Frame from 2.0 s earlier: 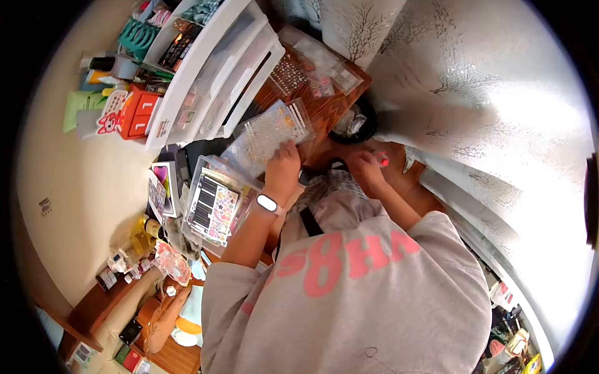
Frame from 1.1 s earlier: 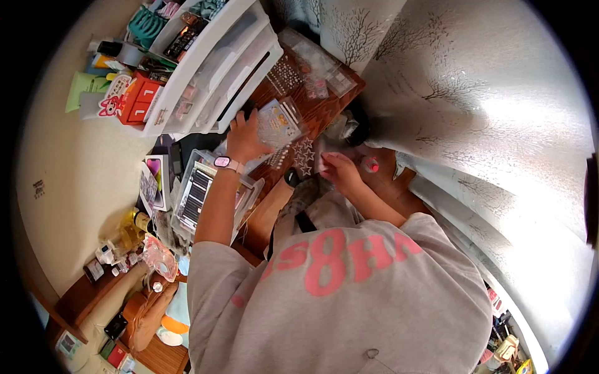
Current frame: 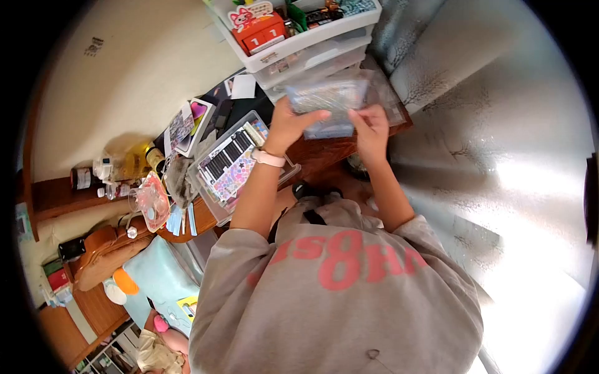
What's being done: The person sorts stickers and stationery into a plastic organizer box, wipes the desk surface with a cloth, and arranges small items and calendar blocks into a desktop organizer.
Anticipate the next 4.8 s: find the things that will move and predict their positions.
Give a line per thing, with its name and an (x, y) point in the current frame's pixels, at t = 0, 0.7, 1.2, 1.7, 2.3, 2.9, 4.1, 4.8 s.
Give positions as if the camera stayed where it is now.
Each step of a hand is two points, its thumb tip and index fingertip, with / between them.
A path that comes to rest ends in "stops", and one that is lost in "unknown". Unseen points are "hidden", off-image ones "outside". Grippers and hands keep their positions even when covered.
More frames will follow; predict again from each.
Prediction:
stack of sticker sheets in clear sleeves: (328, 106) (327, 131) (323, 140) (222, 177) (218, 163) stops
photo collage sticker sheet: (179, 127) (179, 127) (179, 127) (179, 127) (179, 127) (163, 113) (273, 188) (240, 166)
left hand: (327, 115)/(321, 96) (323, 133)/(310, 110) (285, 177)/(283, 155) (207, 201)/(200, 187) (233, 189)/(214, 163) (159, 131)/(157, 122) (230, 178)/(228, 158) (217, 167)/(213, 147)
right hand: (350, 114)/(359, 116) (326, 131)/(327, 124) (319, 151)/(321, 138) (264, 156)/(271, 137) (250, 178)/(237, 162) (247, 173)/(249, 145) (287, 187)/(283, 182) (239, 160)/(241, 157)

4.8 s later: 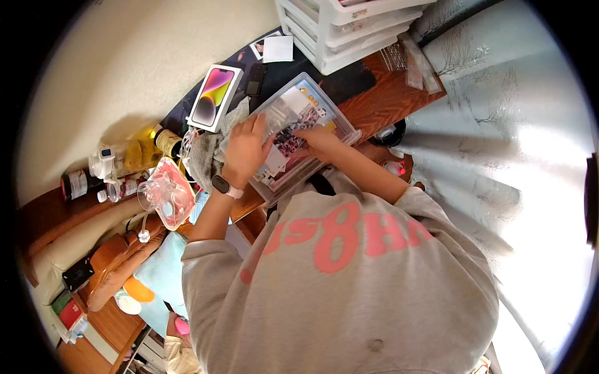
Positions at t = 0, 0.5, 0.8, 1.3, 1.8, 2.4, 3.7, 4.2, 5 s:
white iPhone box: (214, 97) (215, 94) (217, 96) (284, 133) (268, 130) (278, 140) (291, 174) stops
small black case: (256, 79) (256, 79) (256, 79) (256, 79) (256, 79) (249, 74) (326, 133) (326, 133) hidden
left hand: (269, 136)/(264, 112) (227, 114)/(207, 93) (223, 115)/(195, 92) (272, 168)/(256, 120) (282, 160)/(256, 127) (288, 164)/(267, 126) (271, 191)/(264, 187) (247, 164)/(243, 172) (269, 131)/(219, 112)
right hand: (293, 127)/(290, 125) (349, 145)/(351, 134) (361, 155)/(358, 138) (359, 150)/(357, 134) (280, 85)/(272, 65) (260, 73)/(257, 67) (353, 135)/(363, 129) (354, 143)/(351, 146) (314, 130)/(312, 81)

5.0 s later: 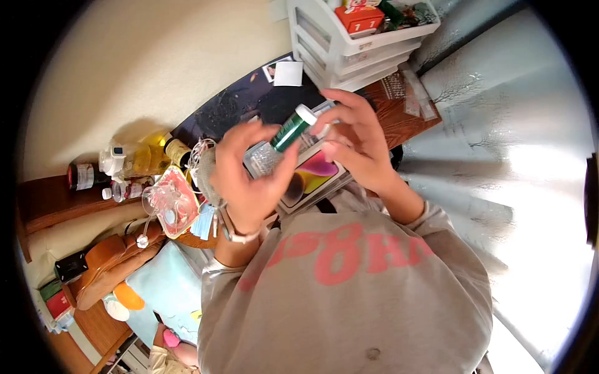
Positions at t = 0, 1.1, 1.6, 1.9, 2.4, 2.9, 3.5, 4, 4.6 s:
small green bottle with white cap: (292, 129) (342, 183) (340, 188) (339, 188) (335, 181) (332, 172) (331, 158) (331, 161) (330, 166)
left hand: (289, 144)/(251, 120) (365, 203)/(325, 206) (363, 208)/(325, 209) (362, 208)/(323, 209) (359, 204)/(317, 198) (353, 195)/(332, 188) (303, 170)/(339, 194) (304, 167)/(351, 193) (307, 164)/(334, 208)
right hand: (327, 145)/(327, 104) (361, 185)/(344, 162) (357, 188)/(343, 169) (356, 188)/(342, 166) (351, 177)/(336, 157) (350, 165)/(330, 144) (363, 137)/(335, 142) (356, 132)/(345, 152) (344, 138)/(351, 168)

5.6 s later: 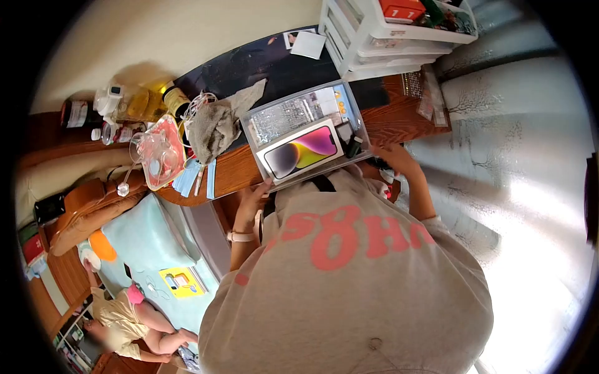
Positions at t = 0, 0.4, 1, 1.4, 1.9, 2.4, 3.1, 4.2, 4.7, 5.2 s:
clear plastic drawer: (305, 135) (304, 135) (308, 141) (355, 140) (410, 115) (379, 127) (369, 129) stops
bunch of clear gem sticker packets: (426, 93) (426, 93) (426, 93) (426, 93) (426, 93) (426, 93) (420, 94) (415, 110) (412, 109) (420, 103)
left hand: (266, 182)/(267, 182) (276, 180)/(282, 181) (282, 186)/(286, 183) (323, 182)/(322, 183) (381, 154)/(379, 162) (344, 180)/(348, 177) (334, 180)/(339, 178) (334, 176)/(336, 174) (311, 165)/(307, 161) (385, 122)/(379, 108)
right hand: (371, 148)/(381, 161) (343, 155)/(340, 165) (347, 167)/(338, 165) (390, 173)/(378, 173) (433, 146)/(419, 148) (414, 144)/(400, 155) (413, 110)/(419, 94) (413, 110)/(427, 103) (412, 109)/(419, 105) (424, 99)/(415, 89)

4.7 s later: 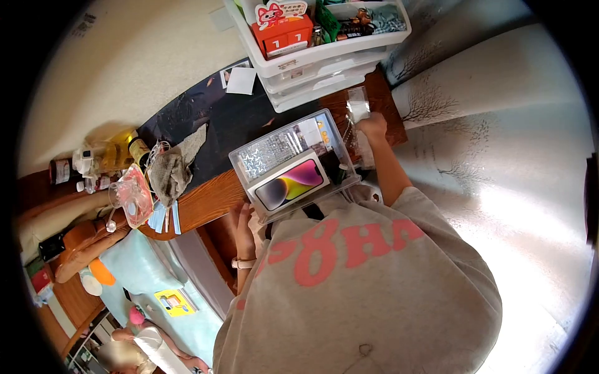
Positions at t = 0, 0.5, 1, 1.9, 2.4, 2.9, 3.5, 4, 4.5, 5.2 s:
clear plastic drawer: (294, 165) (294, 165) (293, 165) (318, 145) (337, 123) (334, 121) (328, 126) stops
bunch of clear gem sticker packets: (358, 126) (327, 138) (210, 102) (238, 89) stops
left hand: (244, 207)/(245, 201) (284, 170)/(280, 154) (210, 106)/(210, 105) (285, 192)/(291, 178) (310, 164)/(314, 154) (309, 162)/(314, 152) (304, 164)/(307, 159) (283, 129)/(290, 146) (290, 119)/(286, 132) (287, 119)/(283, 132)
right hand: (357, 127)/(366, 121) (327, 134)/(322, 121) (349, 153)/(352, 147) (376, 156)/(368, 157) (395, 132)/(388, 134) (390, 128)/(385, 130) (384, 134)/(378, 142) (375, 115)/(375, 105) (382, 107)/(383, 108) (380, 104)/(382, 106)

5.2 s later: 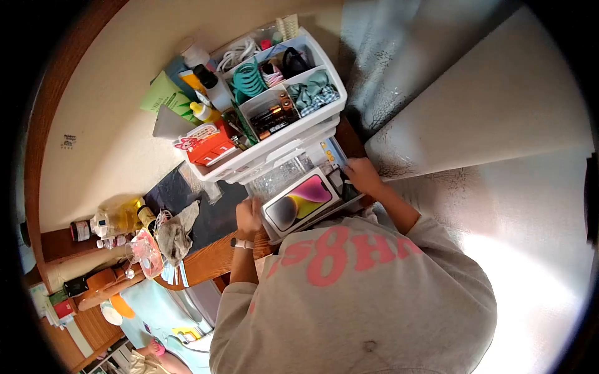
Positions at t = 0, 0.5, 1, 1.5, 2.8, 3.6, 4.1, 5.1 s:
white iPhone box: (299, 203) (299, 203) (299, 203) (299, 203) (299, 203) (288, 176) hidden hidden
clear plastic drawer: (301, 190) (303, 190) (305, 187) (308, 186) (298, 177) (293, 176) (286, 162) (324, 143)
white desktop drawer organizer: (262, 110) (262, 110) (262, 110) (262, 110) (262, 110) (262, 110) (260, 108) (307, 82)
left hand: (257, 197)/(257, 208) (256, 199)/(257, 207) (253, 194)/(256, 197) (252, 196)/(254, 203) (271, 223)/(256, 206) (278, 209)/(269, 186) (259, 177)/(240, 168) (286, 156)/(262, 143)
right hand: (346, 168)/(349, 168) (347, 172)/(343, 168) (350, 171)/(342, 161) (345, 168)/(333, 153) (343, 183)/(348, 169) (319, 190)/(307, 171) (321, 139)/(330, 112) (354, 125)/(355, 118)

